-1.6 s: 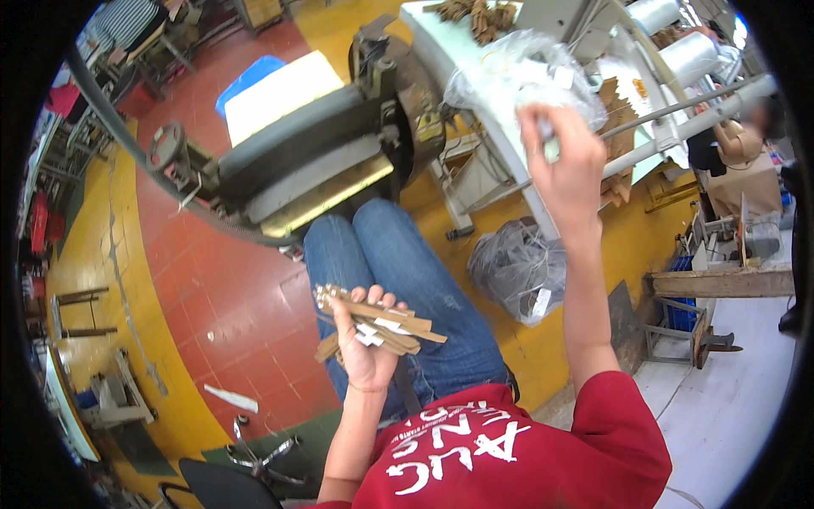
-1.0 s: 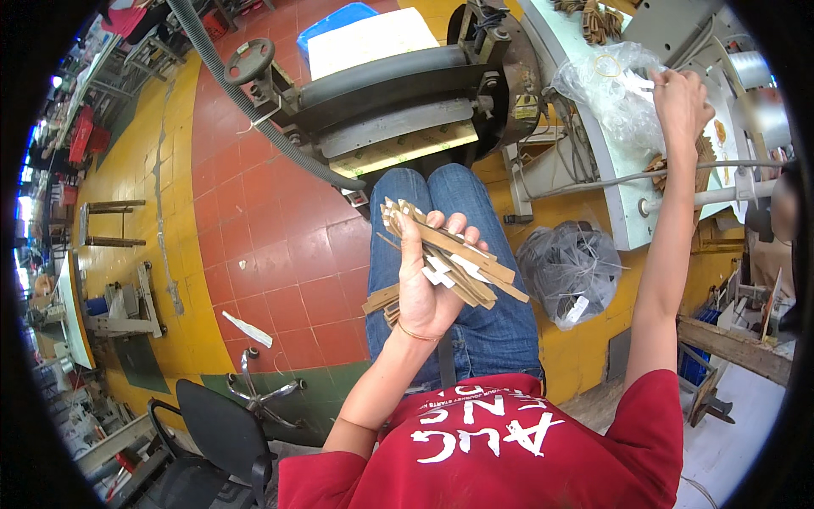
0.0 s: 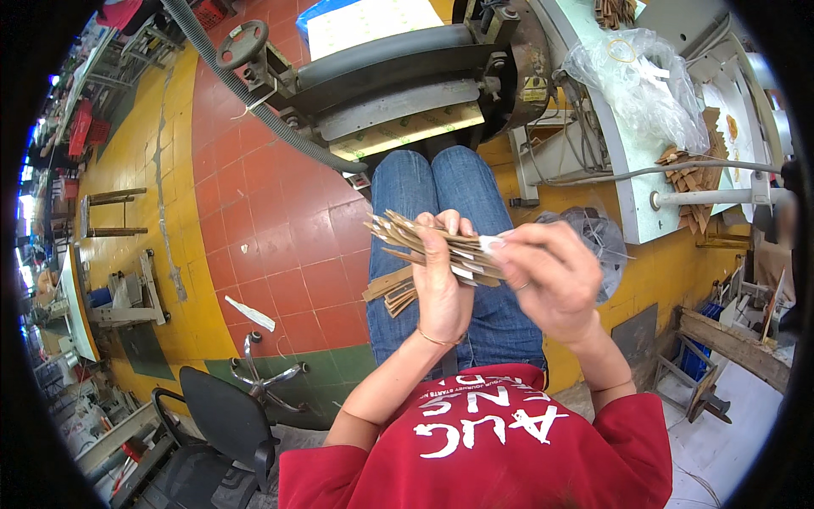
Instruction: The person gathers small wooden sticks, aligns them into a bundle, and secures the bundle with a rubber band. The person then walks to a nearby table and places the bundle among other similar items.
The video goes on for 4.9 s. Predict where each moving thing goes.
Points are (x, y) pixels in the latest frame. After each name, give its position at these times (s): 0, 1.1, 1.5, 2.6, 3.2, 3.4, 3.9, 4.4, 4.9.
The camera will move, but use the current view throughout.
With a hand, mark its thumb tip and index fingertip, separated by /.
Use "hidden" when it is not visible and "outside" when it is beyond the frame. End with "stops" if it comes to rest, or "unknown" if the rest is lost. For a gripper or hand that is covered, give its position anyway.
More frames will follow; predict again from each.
bundle of short brown strips: (435, 248) (436, 240) (441, 262) (445, 253) (438, 248) (438, 241) (457, 248) (414, 243) (409, 281)
white paper slip: hidden hidden hidden hidden (479, 251) (504, 290) (505, 275) (505, 264) hidden
left hand: (419, 224)/(439, 227) (391, 216)/(419, 217) (423, 224)/(437, 223) (430, 223)/(446, 227) (429, 225)/(452, 220) (400, 214)/(424, 210) (421, 224)/(450, 226) (367, 204)/(392, 213) (386, 251)/(402, 239)
right hand: (505, 259)/(509, 245) (601, 220)/(604, 220) (675, 70)/(687, 70) (504, 259)/(509, 254) (493, 271)/(500, 263) (513, 297)/(520, 283) (499, 275)/(499, 269) (522, 258)/(525, 254) (486, 249)/(481, 243)

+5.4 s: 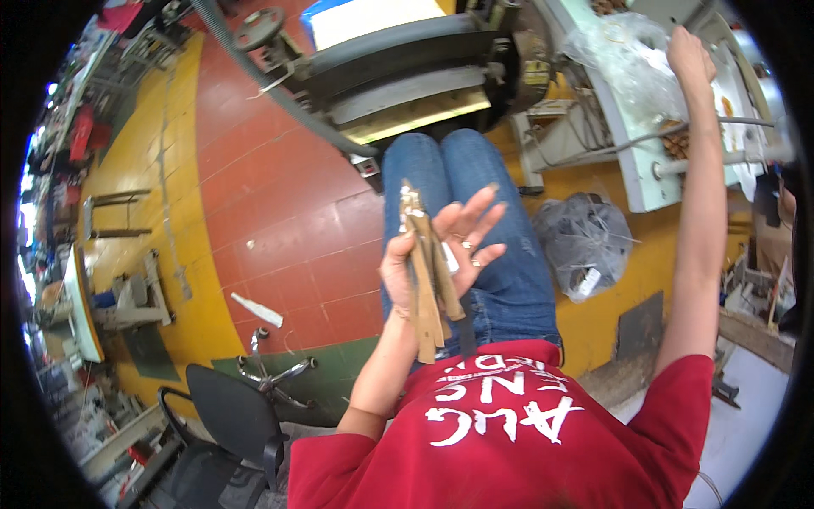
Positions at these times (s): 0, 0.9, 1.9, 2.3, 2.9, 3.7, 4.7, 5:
bundle of short brown strips: (426, 270) (383, 254) (492, 299) (491, 316) (488, 312) (487, 305) (493, 320) (491, 337)
white paper slip: (449, 258) (484, 255) hidden hidden hidden hidden hidden hidden
left hand: (401, 235)/(453, 205) (359, 220)/(369, 201) (515, 312)/(517, 289) (512, 310)/(523, 280) (493, 300)/(513, 276) (511, 306)/(512, 287) (509, 308)/(519, 304) (518, 329)/(524, 323)
right hand: (674, 36)/(680, 39) (500, 248)/(504, 245) (643, 64)/(642, 50) (501, 280)/(469, 255) (503, 286)/(479, 249) (490, 283)/(475, 258) (481, 287)/(469, 277) (484, 313)/(469, 306)

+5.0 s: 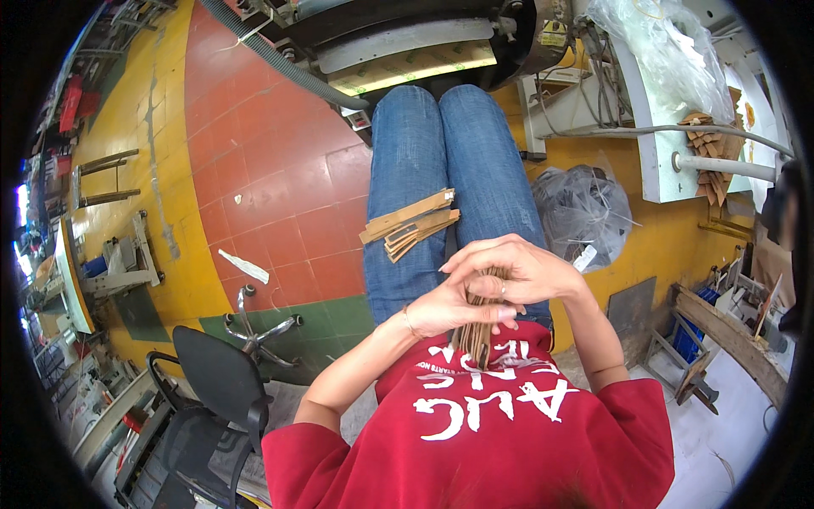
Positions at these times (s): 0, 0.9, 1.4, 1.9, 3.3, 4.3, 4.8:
bundle of short brown strips: (478, 318) (416, 239) (419, 241) (455, 326) (407, 196) (450, 311) (472, 319)
left hand: (508, 311)/(515, 304) (419, 220)/(417, 190) (416, 215)/(418, 189) (473, 331)/(496, 312) (406, 214)/(398, 202) (435, 243)/(440, 239) (470, 339)/(482, 289)
right hand: (472, 294)/(457, 281) (480, 278)/(455, 221) (446, 298)/(453, 261) (484, 318)/(465, 297) (433, 222)/(430, 209) (481, 292)/(470, 276) (473, 328)/(438, 268)

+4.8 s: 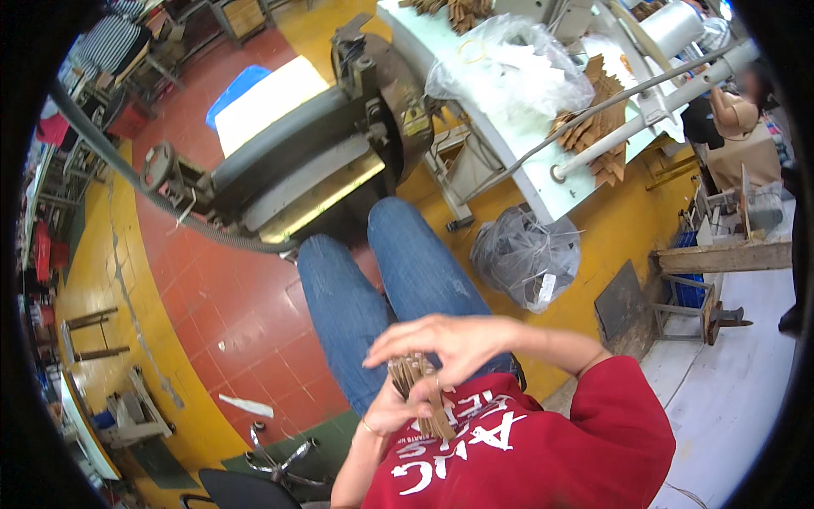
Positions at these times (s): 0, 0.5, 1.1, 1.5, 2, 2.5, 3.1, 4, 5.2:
bundle of short brown strips: (422, 394) (412, 381) (417, 375) (425, 382) (355, 337) (334, 323) (352, 324) (417, 333) (345, 314)
yellow rubber band: (472, 52) hidden hidden hidden hidden (395, 107) (386, 296) (491, 370) (286, 284)
left hand: (431, 410)/(431, 367) (418, 392)/(428, 356) (435, 389)/(450, 356) (416, 411)/(464, 376) (369, 341)/(374, 327) (329, 331)/(344, 308) (378, 324)/(372, 301) (450, 357)/(441, 329) (364, 332)/(361, 308)
right hand: (417, 402)/(373, 366) (399, 385)/(364, 331) (420, 390)/(368, 334) (406, 388)/(390, 376) (461, 69)/(471, 57) (415, 124)/(416, 125) (384, 289)/(376, 272) (455, 398)/(411, 312) (331, 357)/(274, 258)

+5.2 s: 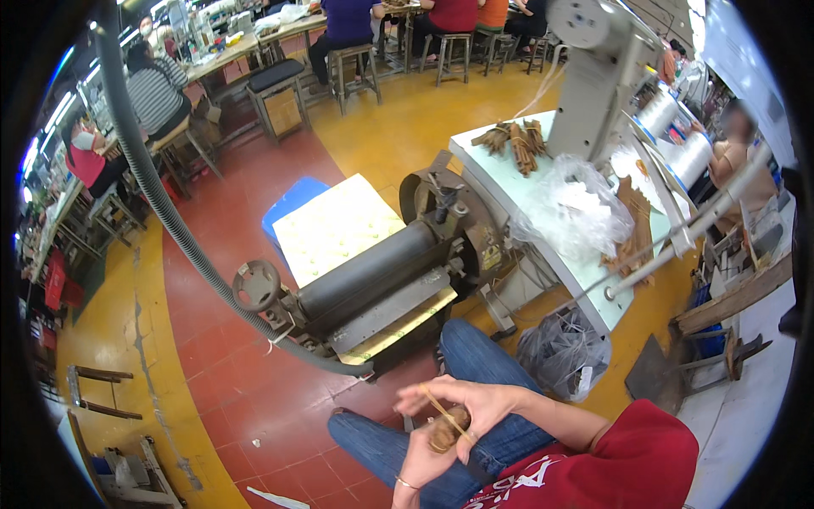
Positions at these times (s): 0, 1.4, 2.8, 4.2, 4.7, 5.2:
bundle of short brown strips: (448, 428) (343, 310) (451, 263) (439, 359) (272, 507) (185, 508)
yellow rubber band: (445, 414) (323, 297) hidden hidden hidden hidden
bunch of banded brown strip bundles: (515, 141) (515, 141) (468, 192) (488, 313) (330, 460) (180, 445)
large bundle of long brown strips: (632, 229) (632, 229) (632, 229) (665, 304) (642, 492) (392, 482)
left hand: (468, 440)/(461, 421) (349, 291)/(367, 289) (433, 191)/(444, 227) (404, 320)/(491, 313) (238, 463)/(333, 466) (148, 445)/(188, 449)
right hand: (465, 463)/(401, 388) (518, 144)/(539, 146) (467, 175)/(509, 155) (680, 280)/(671, 281) (674, 492)/(672, 469) (428, 486)/(383, 468)

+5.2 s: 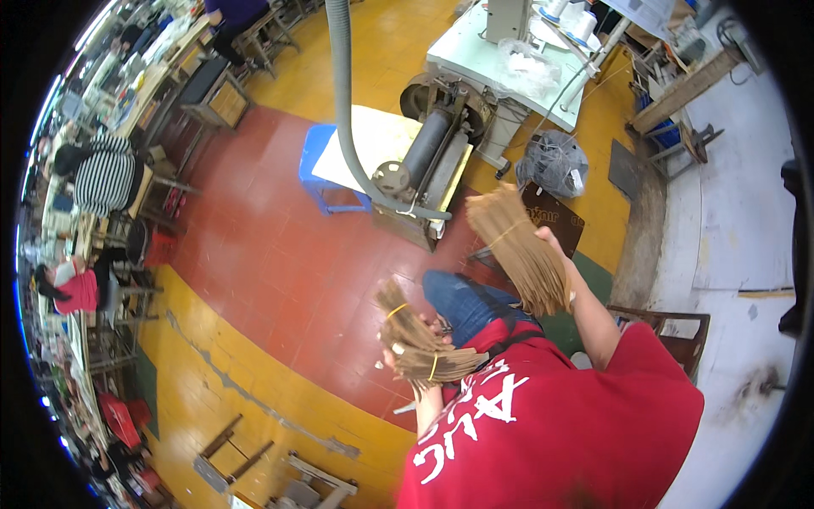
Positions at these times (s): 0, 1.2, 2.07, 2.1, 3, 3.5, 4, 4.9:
bundle of short brown strips: (439, 365) (165, 200) (278, 3) outside outside outside outside outside
bunch of banded brown strip bundles: (404, 321) (156, 159) outside outside outside outside outside outside
large bundle of long brown strips: (519, 248) (245, 137) (342, 9) (346, 7) outside outside outside outside
left hand: (380, 352)/(414, 313) (150, 185)/(170, 169) outside outside outside outside outside outside
right hand: (538, 232)/(510, 244) (269, 132)/(263, 148) (355, 21)/(352, 26) (358, 18)/(355, 23) outside outside/(473, 2) outside/(458, 7) outside/(473, 4)

